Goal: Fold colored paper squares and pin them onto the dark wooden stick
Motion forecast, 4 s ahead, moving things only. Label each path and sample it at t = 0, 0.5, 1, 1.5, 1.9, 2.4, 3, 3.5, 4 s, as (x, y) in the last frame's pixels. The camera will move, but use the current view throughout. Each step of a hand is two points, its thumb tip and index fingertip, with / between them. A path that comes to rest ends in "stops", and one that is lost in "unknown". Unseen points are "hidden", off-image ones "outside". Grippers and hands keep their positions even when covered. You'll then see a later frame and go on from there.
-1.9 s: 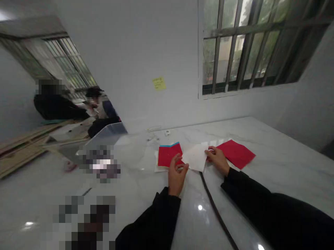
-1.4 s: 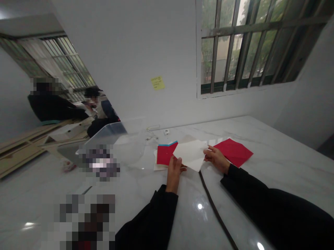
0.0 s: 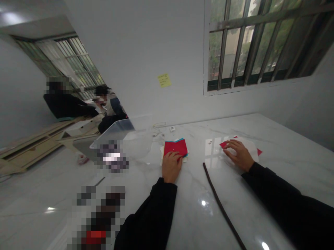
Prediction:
red paper square: (175, 148) (195, 154) (205, 148) (202, 157) (203, 161) (203, 165) (203, 166) (204, 168) (205, 155)
left hand: (184, 158)/(185, 156) (196, 161)/(200, 160) (193, 155)/(188, 146) (193, 155)/(190, 149) (195, 158)/(193, 155) (200, 161)/(197, 159) (203, 166)/(202, 162) (204, 167)/(203, 165) (198, 164)/(202, 158)
right hand: (225, 150)/(224, 150) (212, 146)/(201, 152) (211, 155)/(210, 151) (208, 163)/(205, 158) (213, 152)/(207, 158) (208, 162)/(205, 164) (207, 162)/(207, 166) (208, 165)/(205, 168) unknown

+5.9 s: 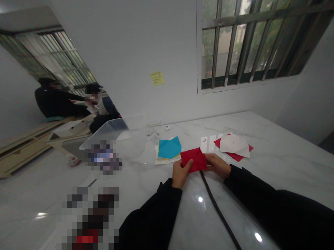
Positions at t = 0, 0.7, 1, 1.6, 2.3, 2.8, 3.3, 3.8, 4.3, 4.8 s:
small metal pin: (204, 141) (204, 141) (204, 141) (204, 141) (204, 140) (203, 142) (207, 150) (206, 152) (204, 154) (194, 162)
right hand: (202, 156)/(197, 160) (200, 163)/(195, 159) (200, 162)/(195, 158) (198, 162)/(195, 160) (206, 142)/(204, 140) (204, 142)/(203, 143) (207, 150)/(208, 151) (207, 150)/(207, 149) (205, 154)/(205, 154) (196, 162)/(195, 162)

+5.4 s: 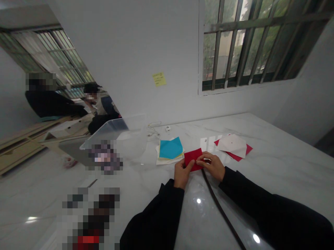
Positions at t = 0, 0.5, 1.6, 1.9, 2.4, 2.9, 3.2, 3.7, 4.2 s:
red paper square: (194, 159) (194, 160) (199, 162) (225, 164) (208, 151) (209, 164) stops
dark wooden stick: (216, 203) (216, 203) (216, 203) (216, 203) (184, 199) (186, 195) (183, 194) (186, 192) (186, 192)
left hand: (194, 160)/(195, 157) (197, 162)/(195, 156) (195, 160)/(195, 156) (202, 166)/(198, 156) (196, 166)/(193, 155) (199, 168)/(197, 156) (199, 170)/(199, 159) (202, 173)/(203, 163) (203, 174)/(203, 163)
right hand: (197, 162)/(197, 162) (198, 162)/(198, 162) (202, 163)/(198, 158) (224, 164)/(217, 162) (209, 153)/(207, 152) (210, 162)/(209, 162) stops

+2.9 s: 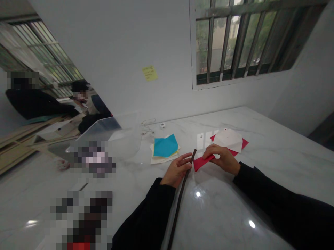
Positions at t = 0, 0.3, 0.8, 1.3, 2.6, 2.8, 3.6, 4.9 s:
red paper square: (204, 162) (204, 160) (205, 161) (204, 161) (208, 149) (198, 141) (198, 140) (185, 155)
dark wooden stick: (181, 195) (177, 194) (180, 192) (181, 192) (181, 188) (181, 183) (181, 181) (203, 205)
small metal pin: hidden hidden hidden hidden hidden (199, 140) (198, 140) (185, 154)
left hand: (193, 166)/(192, 154) (194, 168)/(193, 156) (197, 172)/(198, 160) (198, 172)/(198, 160) (195, 171)/(196, 167) (191, 162)/(191, 160) (190, 162)/(189, 159) (186, 160)/(186, 156)
right hand: (205, 159)/(204, 159) (207, 158)/(206, 157) (206, 158)/(205, 157) (206, 159)/(205, 158) (212, 150)/(208, 144) (212, 144)/(211, 134) unknown

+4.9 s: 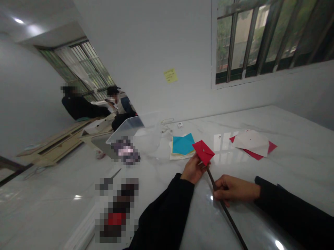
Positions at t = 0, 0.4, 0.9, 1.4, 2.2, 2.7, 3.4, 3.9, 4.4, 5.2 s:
red paper square: (204, 151) (202, 153) (201, 154) (204, 157) (209, 146) (205, 152) (203, 157) (205, 157) (202, 155) (203, 154)
dark wooden stick: (221, 201) (220, 201) (212, 202) (206, 203) (200, 197) stops
small metal pin: (204, 151) (202, 153) (201, 153) (204, 155) (211, 145) (206, 151) (204, 156) hidden hidden (221, 136)
left hand: (204, 156)/(204, 153) (201, 155)/(200, 153) (200, 153)/(202, 153) (204, 154)/(206, 156) (198, 151)/(196, 147) (205, 153)/(203, 149) (204, 156)/(202, 152) (206, 156)/(203, 151) (202, 154)/(199, 150) (196, 149)/(199, 151)
right hand: (215, 196)/(221, 203) (215, 192)/(211, 191) (207, 154)/(205, 155) (209, 156)/(208, 158) (215, 149)/(215, 150) (212, 154)/(212, 155) (211, 158)/(209, 157) (211, 157)/(210, 153) (213, 155)/(211, 155) (213, 151)/(212, 141)

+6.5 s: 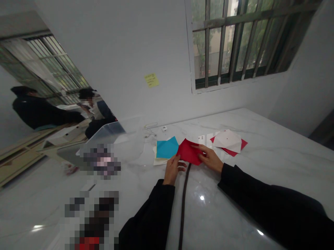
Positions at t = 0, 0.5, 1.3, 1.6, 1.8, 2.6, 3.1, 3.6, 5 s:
red paper square: (190, 152) (189, 153) (192, 159) (190, 160) (192, 161) (229, 138) stops
black handheld device with red display: (97, 224) (97, 224) (97, 224) (97, 224) (97, 224) (97, 224) (97, 231) (95, 233) outside
left hand: (182, 155)/(183, 155) (179, 154)/(178, 152) (179, 155)/(181, 154) (178, 154)/(181, 154) (179, 155)/(180, 155) (169, 167)/(165, 160) (118, 201)/(104, 197) (116, 204)/(108, 193) (84, 216)/(80, 207)
right hand: (201, 154)/(192, 146) (198, 152)/(195, 141) (197, 150)/(194, 151) (197, 152)/(193, 155) (198, 149)/(193, 149) (219, 149)/(220, 139) stops

